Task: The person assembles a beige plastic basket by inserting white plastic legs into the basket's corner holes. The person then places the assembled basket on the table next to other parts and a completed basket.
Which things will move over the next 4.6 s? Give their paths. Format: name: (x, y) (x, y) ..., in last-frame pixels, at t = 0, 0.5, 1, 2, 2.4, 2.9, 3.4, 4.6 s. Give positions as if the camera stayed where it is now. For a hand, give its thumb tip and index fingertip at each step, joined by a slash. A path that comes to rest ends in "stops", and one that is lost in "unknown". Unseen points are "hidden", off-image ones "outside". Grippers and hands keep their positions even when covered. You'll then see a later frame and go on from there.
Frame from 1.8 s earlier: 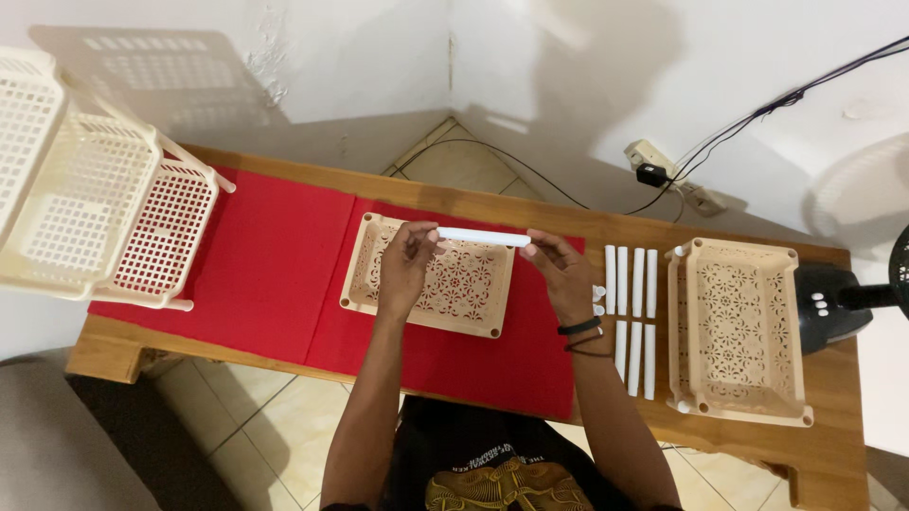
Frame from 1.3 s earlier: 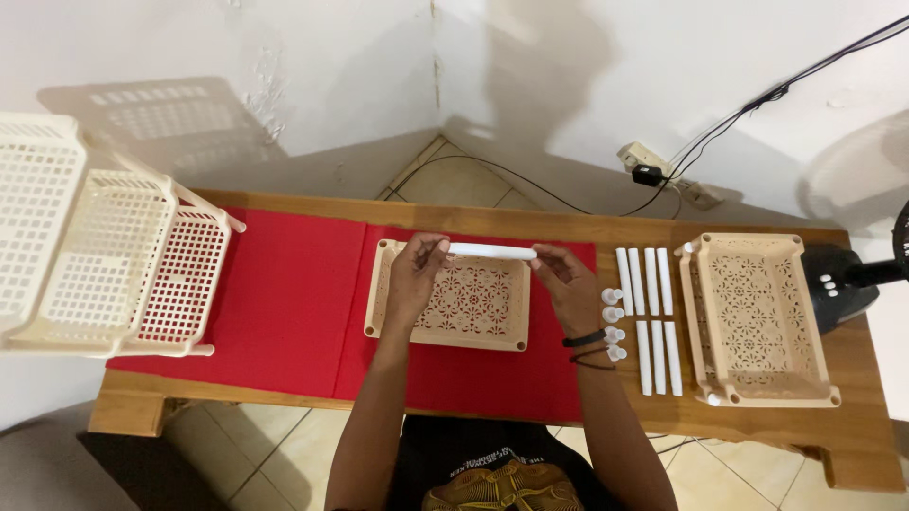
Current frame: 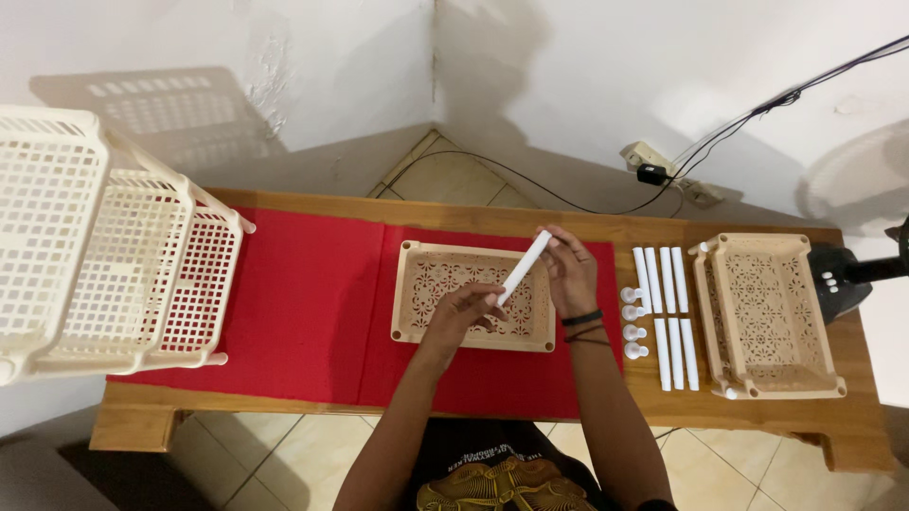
white plastic leg tube: (523, 267) (519, 268) (517, 273) (535, 252) (541, 278) (530, 276) (519, 276) (515, 290)
left hand: (495, 297)/(504, 290) (522, 313)/(520, 300) (521, 311)/(526, 298) (529, 244)/(540, 239) (538, 282)/(558, 285) (523, 323)/(529, 315) (484, 294)/(485, 283) (491, 294)/(484, 275)
right hand: (555, 241)/(550, 228) (529, 226)/(520, 218) (522, 235)/(513, 223) (531, 283)/(519, 274) (549, 263)/(526, 258) (547, 239)/(538, 228) (563, 265)/(559, 253) (555, 302)/(554, 291)

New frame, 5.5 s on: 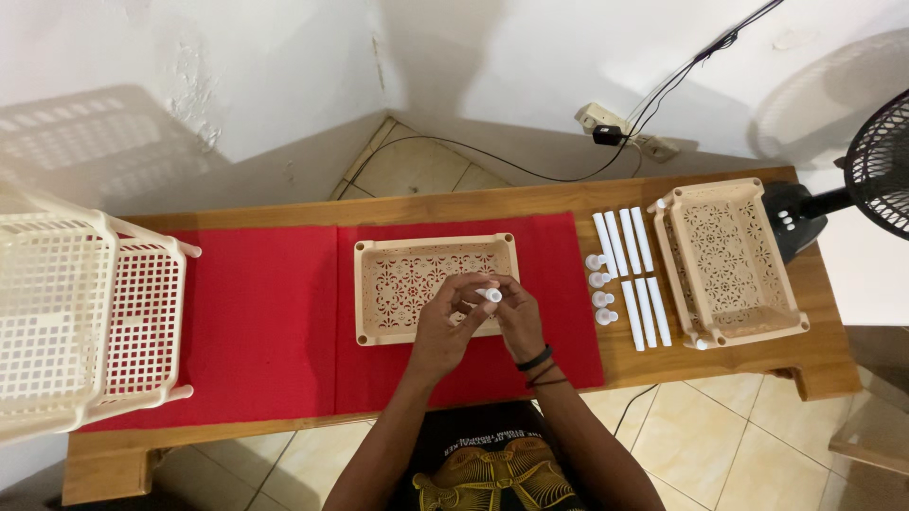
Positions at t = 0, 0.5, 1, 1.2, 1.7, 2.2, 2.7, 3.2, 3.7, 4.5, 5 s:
white plastic leg tube: (489, 294) (503, 294) (501, 298) (510, 298) (555, 304) (610, 314) (630, 319) (648, 319) (646, 320) (636, 321) (636, 321)
left hand: (492, 306)/(487, 281) (502, 327)/(508, 307) (497, 317)/(506, 307) (494, 313)/(497, 302) (559, 327)/(555, 318) (616, 335)/(608, 326) (630, 338)/(623, 331) (650, 333)/(636, 325) (652, 339)/(637, 333) (649, 336)/(631, 334) (650, 333)/(630, 338)
right hand: (487, 296)/(486, 278) (512, 256)/(505, 243) (508, 261)/(502, 244) (517, 257)/(512, 244) (560, 266)/(561, 259) (620, 274)/(607, 268) (649, 285)/(637, 274) (656, 280)/(655, 276) (648, 285)/(648, 283) (639, 287)/(632, 285) (637, 286)/(630, 287)

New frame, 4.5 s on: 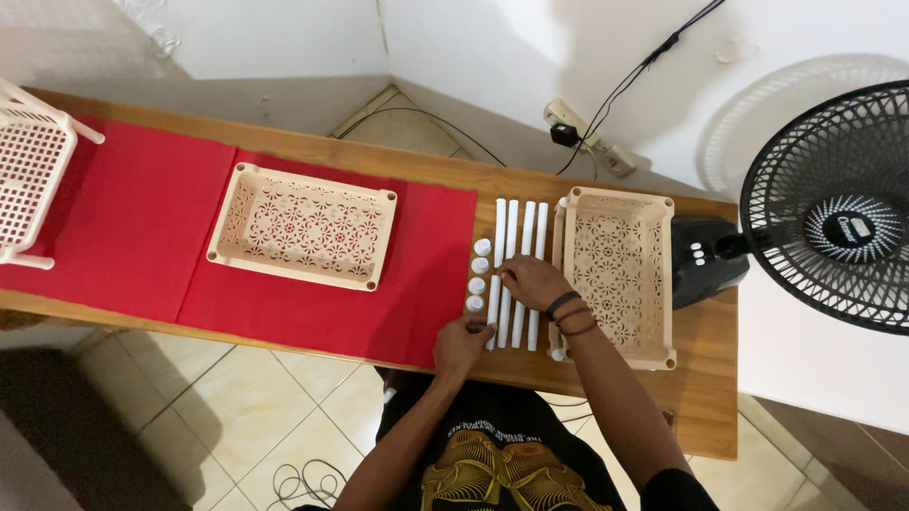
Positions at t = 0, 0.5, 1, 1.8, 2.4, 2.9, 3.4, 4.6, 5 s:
beige floral-pattern basket: (304, 227) (304, 227) (304, 227) (304, 227) (304, 227) (304, 227) (304, 227) (332, 239) (347, 233)
left hand: (494, 325)/(485, 321) (496, 322)/(483, 325) (498, 322)/(483, 326) (486, 332)/(477, 335) (505, 284)/(489, 235) (420, 258)/(401, 207) (331, 241)/(314, 189) (299, 239)/(290, 203) (316, 221)/(317, 186)
right hand: (503, 275)/(503, 273) (503, 274)/(503, 275) (508, 273)/(506, 273) (531, 280)/(526, 273) (518, 280)/(555, 237) (432, 255)/(467, 207) (350, 238)/(382, 193) (379, 249)/(411, 214) (384, 258)/(400, 221)

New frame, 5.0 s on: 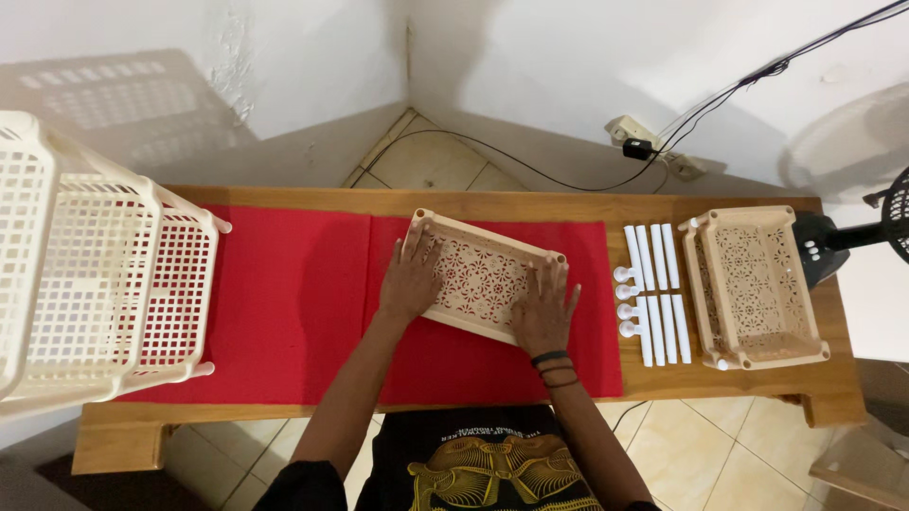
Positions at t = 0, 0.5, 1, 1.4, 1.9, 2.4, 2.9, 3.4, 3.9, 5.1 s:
beige floral-pattern basket: (480, 281) (472, 292) (471, 287) (469, 285) (476, 276) (486, 277) (498, 260) (489, 270) (489, 273) (494, 258)
left hand: (444, 274)/(438, 238) (439, 261)/(422, 227) (432, 309)/(408, 275) (432, 303)/(410, 269) (436, 296)/(412, 256) (438, 285)/(421, 256) (441, 308)/(420, 269) (367, 265)/(391, 255) (352, 249)/(372, 218) (460, 293)/(375, 230)
right hand: (520, 301)/(534, 262) (529, 297)/(533, 279) (508, 309)/(527, 273) (507, 305)/(525, 269) (518, 299)/(536, 257) (532, 299)/(544, 258) (538, 292)/(555, 254) (549, 292)/(596, 245) (575, 297)/(610, 263) (530, 295)/(633, 252)

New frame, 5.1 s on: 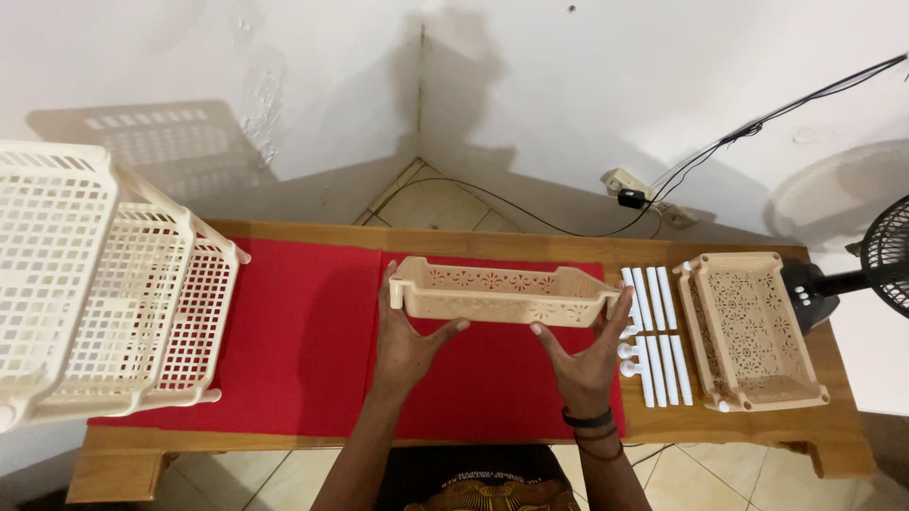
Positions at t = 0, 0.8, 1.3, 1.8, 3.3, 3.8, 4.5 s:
left hand: (470, 324)/(390, 262) (460, 324)/(393, 265) (445, 313)/(374, 271) (463, 370)/(403, 269) (445, 340)/(393, 273) (436, 334)/(398, 273) (398, 304)/(378, 277)
right hand: (535, 327)/(633, 287) (532, 331)/(628, 295) (531, 330)/(622, 294) (561, 285)/(622, 262) (555, 335)/(595, 278) (585, 322)/(612, 280) (598, 302)/(594, 299)

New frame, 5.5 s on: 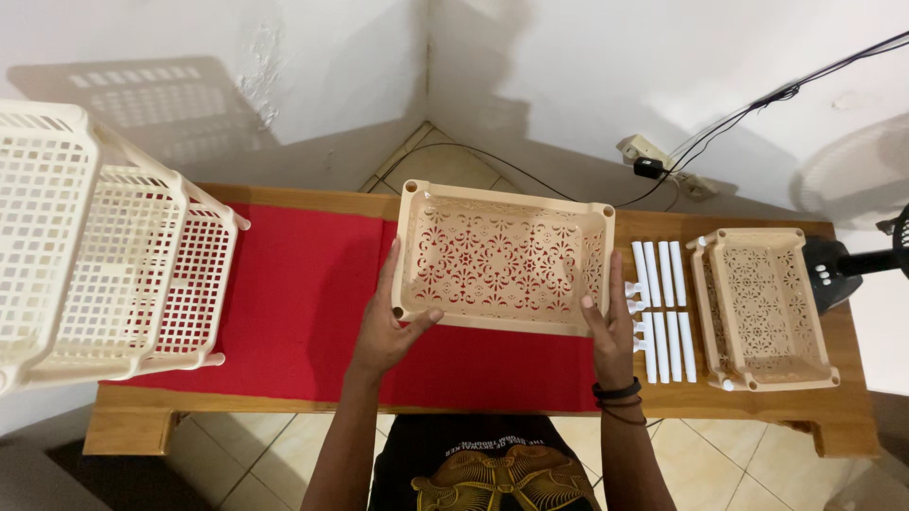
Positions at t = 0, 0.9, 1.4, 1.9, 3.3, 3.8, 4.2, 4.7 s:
beige floral-pattern basket: (504, 260) (510, 260) (545, 266) (645, 278) (806, 322) (798, 302) (794, 293) (791, 306)
left hand: (444, 310)/(397, 241) (459, 334)/(392, 244) (492, 342)/(426, 249) (600, 353)/(521, 267) (757, 386)/(694, 293) (765, 353)/(678, 305) (802, 350)/(730, 306) (768, 331)/(719, 290)
right hand: (584, 299)/(617, 254) (583, 295)/(623, 251) (623, 299)/(656, 257) (723, 310)/(750, 266) (878, 360)/(907, 325) (860, 363)/(888, 327) (840, 373)/(861, 335) (895, 344)/(891, 308)

